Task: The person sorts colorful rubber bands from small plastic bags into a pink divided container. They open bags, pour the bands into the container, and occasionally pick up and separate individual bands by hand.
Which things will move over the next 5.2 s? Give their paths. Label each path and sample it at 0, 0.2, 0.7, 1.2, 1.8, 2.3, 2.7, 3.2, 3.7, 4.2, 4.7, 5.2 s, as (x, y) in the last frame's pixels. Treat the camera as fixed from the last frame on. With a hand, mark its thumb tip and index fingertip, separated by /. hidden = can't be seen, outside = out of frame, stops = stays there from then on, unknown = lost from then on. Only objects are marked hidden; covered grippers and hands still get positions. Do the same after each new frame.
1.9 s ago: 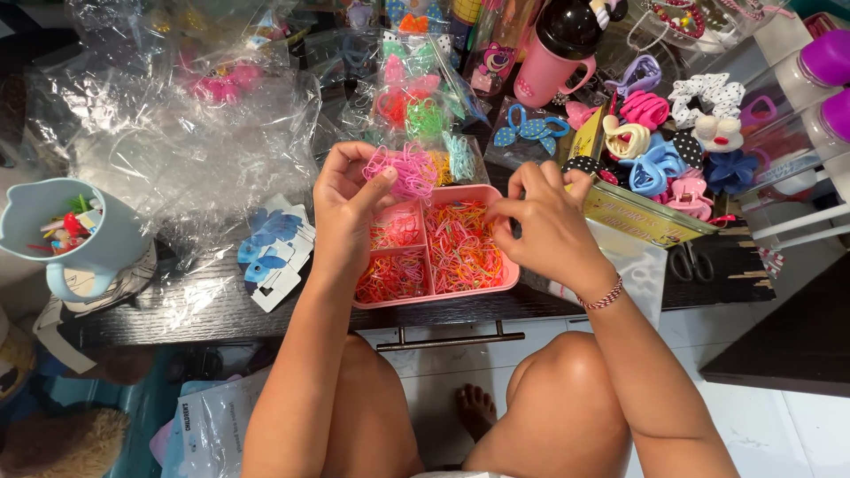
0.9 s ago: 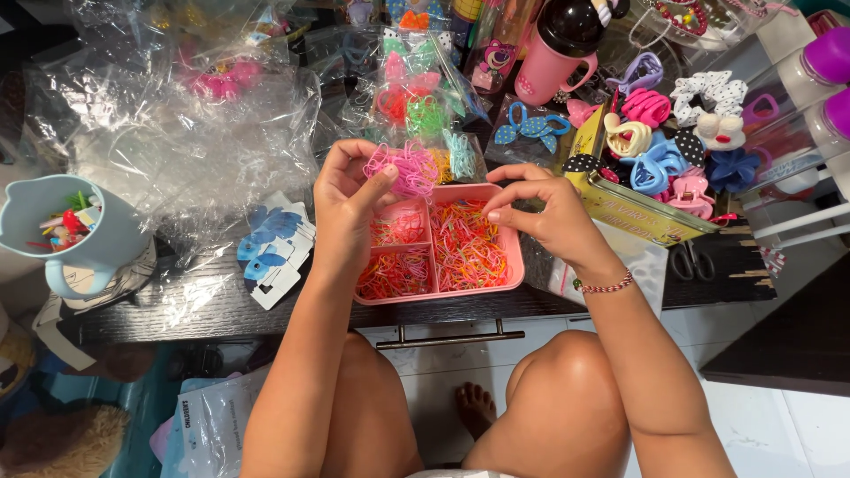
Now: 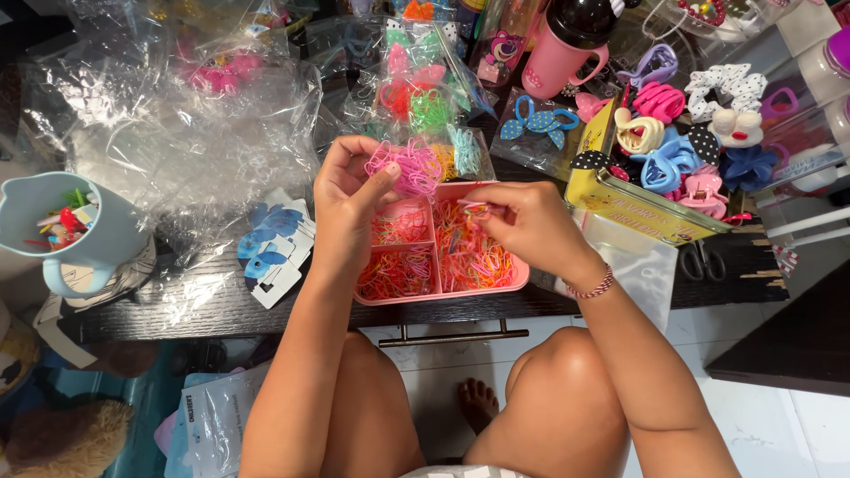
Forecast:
small clear bag of pink rubber bands: (406, 167) (408, 167) (410, 167) (412, 170) (432, 187) (436, 200) (457, 232) stops
pinch of loose pink rubber bands: (473, 204) (473, 205) (476, 237) (479, 267) (486, 238) (509, 220) (526, 197) hidden hidden hidden hidden hidden
left hand: (396, 165)/(379, 153) (397, 165)/(380, 153) (399, 166)/(381, 154) (400, 167)/(382, 154) (430, 184)/(415, 164) (430, 194)/(422, 174) (445, 224)/(449, 201) (449, 226)/(454, 204) (446, 224)/(451, 202) (441, 217)/(445, 197) (449, 219)/(452, 198) (449, 222)/(452, 200)
right hand: (482, 221)/(467, 206) (490, 213)/(463, 202) (482, 259)/(485, 254) (482, 266)/(483, 263) (489, 233)/(480, 231) (503, 213)/(498, 211) (516, 189)/(516, 184) (523, 199)/(511, 195) (511, 227)/(482, 223) (488, 251)/(492, 225) (491, 237)/(493, 228) (503, 209)/(481, 213)

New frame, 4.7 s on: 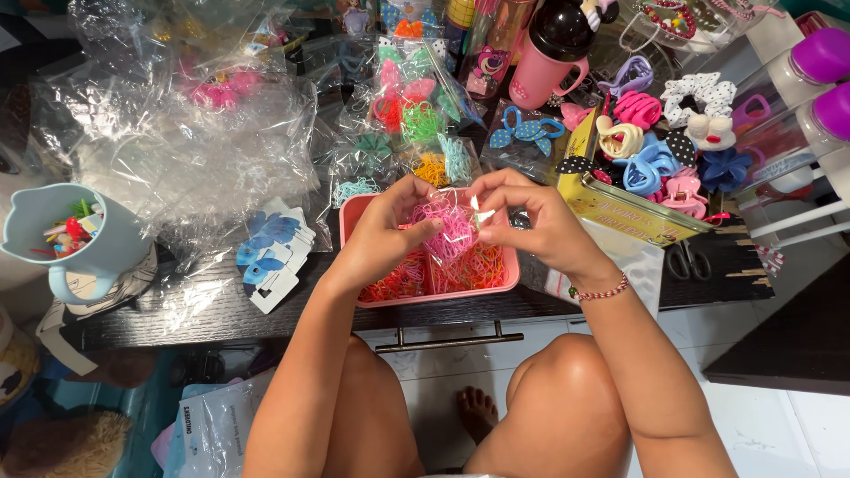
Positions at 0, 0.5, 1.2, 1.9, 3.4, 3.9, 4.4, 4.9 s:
small clear bag of pink rubber bands: (446, 226) (447, 228) (449, 231) (450, 229) (464, 259) (467, 270) (433, 257) (452, 265)
left hand: (438, 222)/(441, 202) (438, 224)/(441, 204) (440, 225)/(444, 202) (441, 224)/(444, 204) (480, 256)/(480, 241) (493, 261)/(486, 250) (447, 234)/(432, 226) (462, 248)/(435, 249)
right hand: (478, 237)/(480, 228) (489, 210)/(468, 215) (485, 227)/(477, 220) (479, 245)/(480, 239) (502, 249)/(503, 249) (487, 260)/(489, 260) (494, 242)/(497, 230) (463, 256)/(455, 230)

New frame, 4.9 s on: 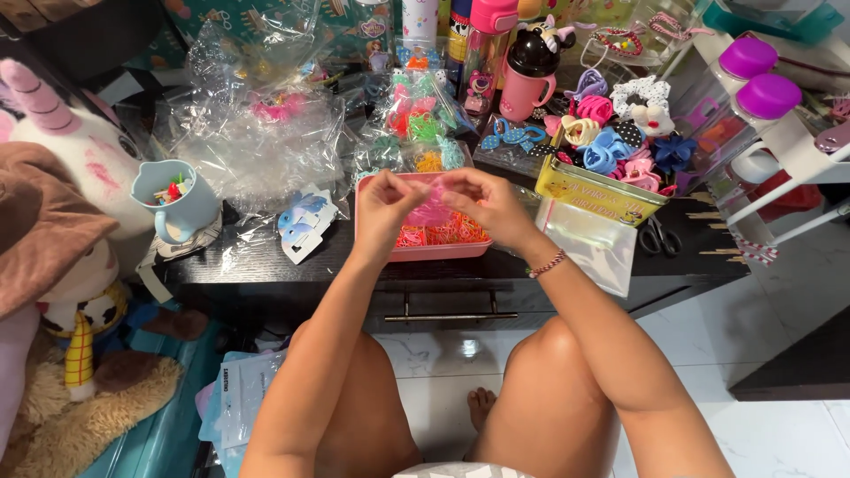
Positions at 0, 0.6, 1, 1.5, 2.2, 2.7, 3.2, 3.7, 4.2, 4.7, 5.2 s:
small clear bag of pink rubber bands: (430, 206) (449, 220) (449, 223) (432, 243) (480, 264) (464, 258) (446, 223) (467, 204) (389, 130) (417, 143) (450, 149)
fuller clear bag of light blue rubber bands: (452, 153) (452, 153) (452, 153) (452, 153) (452, 153) (452, 153) (452, 153) (452, 153) (452, 153) (452, 158) (484, 139)
left hand: (436, 189)/(417, 192) (434, 191)/(441, 191) (426, 199)/(435, 193) (420, 218)/(429, 207) (475, 241)/(461, 246) (452, 227)/(442, 242) (430, 193)/(433, 199) (454, 196)/(444, 179) (378, 104)/(378, 103) (413, 112)/(412, 110) (433, 119)/(432, 122)
right hand: (437, 196)/(434, 184) (462, 189)/(454, 188) (468, 195)/(457, 187) (501, 201)/(483, 209) (450, 205)/(473, 224) (447, 201)/(468, 219) (428, 222)/(429, 179) (461, 179)/(449, 178) (479, 162)/(471, 163) (455, 159)/(460, 131) (493, 139)/(487, 132)

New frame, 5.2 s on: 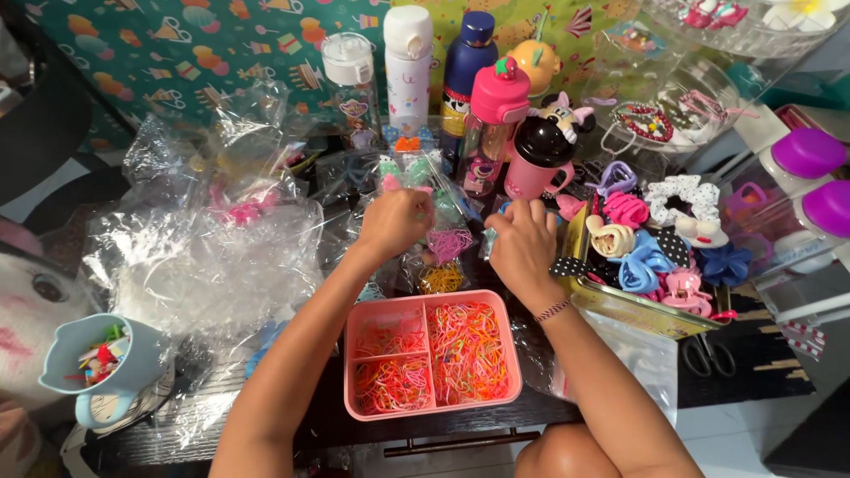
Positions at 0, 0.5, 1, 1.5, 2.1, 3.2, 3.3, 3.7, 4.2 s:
small clear bag of pink rubber bands: (449, 244) (460, 247) (482, 239) (484, 231) (488, 221) stops
small clear bag of yellow rubber bands: (441, 279) (441, 279) (454, 263) (467, 266) (474, 278) (480, 244) stops
fuller clear bag of light blue rubber bands: (490, 239) (495, 228) (504, 217) (530, 222) hidden hidden hidden (519, 243) (519, 243)
small clear bag of light blue rubber bands: (369, 292) (369, 292) (369, 292) (369, 292) (410, 239) (444, 257) stops
left hand: (429, 219)/(427, 220) (418, 237)/(414, 233) (434, 239)/(430, 236) (387, 252)/(376, 240) (388, 225)/(393, 221) (255, 257)/(236, 246) (270, 290)/(248, 253) (232, 275)/(229, 273) (216, 259)/(208, 269)
right hand: (499, 236)/(492, 229) (505, 238)/(496, 229) (507, 236)/(502, 225) (485, 241)/(472, 243) (483, 258)/(486, 254) (506, 231)/(497, 233) (496, 233)/(486, 229) (399, 274)/(388, 271) (269, 262)/(266, 259)

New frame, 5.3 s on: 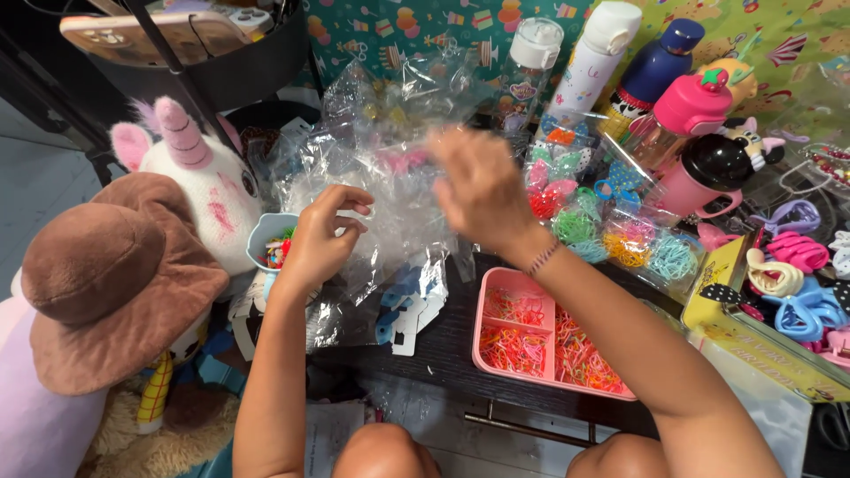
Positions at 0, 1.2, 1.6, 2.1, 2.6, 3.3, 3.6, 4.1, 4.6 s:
small empty clear plastic bag: (398, 212) (400, 200) (454, 170) (468, 160) (495, 231) (606, 322) (659, 351) (651, 359) (618, 366)
left hand: (352, 230)/(369, 203) (384, 239)/(383, 234) (344, 241)/(332, 212) (356, 215)/(362, 209) (500, 244)/(484, 230) (609, 315)/(606, 318) (641, 320)/(629, 324) (643, 332)/(642, 329) (623, 332)/(622, 327)
right hand: (441, 177)/(427, 141) (409, 177)/(400, 189) (453, 153)/(438, 171) (464, 155)/(448, 167) (521, 205)/(488, 219) (601, 336)/(605, 311) (683, 344)/(691, 331) (668, 381)/(671, 370) (638, 382)/(628, 383)

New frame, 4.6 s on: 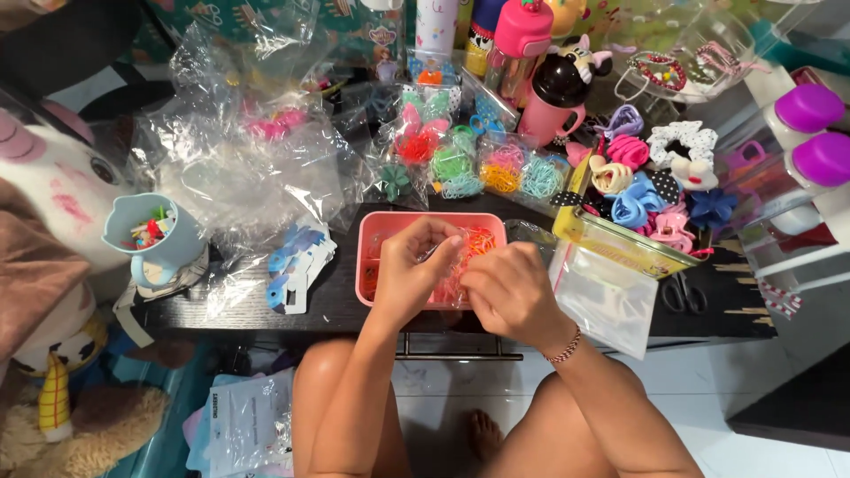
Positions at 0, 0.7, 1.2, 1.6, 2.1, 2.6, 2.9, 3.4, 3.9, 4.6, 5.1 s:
small empty clear plastic bag: (454, 270) (477, 265) (480, 262) (479, 268) (480, 270) (469, 282) (472, 276) (462, 259) (436, 236) (412, 177) (399, 197)
left hand: (459, 240)/(459, 236) (469, 255)/(463, 233) (470, 244)/(478, 247) (473, 247)/(466, 250) (487, 257)/(475, 256) (505, 312)/(510, 270) (489, 309)/(500, 268) (461, 290)/(470, 249) (437, 258)/(436, 237) (437, 187)/(418, 169) (420, 213)/(409, 186)
right hand: (468, 279)/(459, 281) (484, 249)/(499, 268) (489, 247)/(505, 272) (490, 248)/(514, 219) (486, 268)/(487, 268) (483, 281)/(487, 280) (489, 287)/(463, 268) (465, 284)/(472, 288) (448, 250)/(421, 239) (464, 261)/(469, 257) (446, 210)/(447, 215)

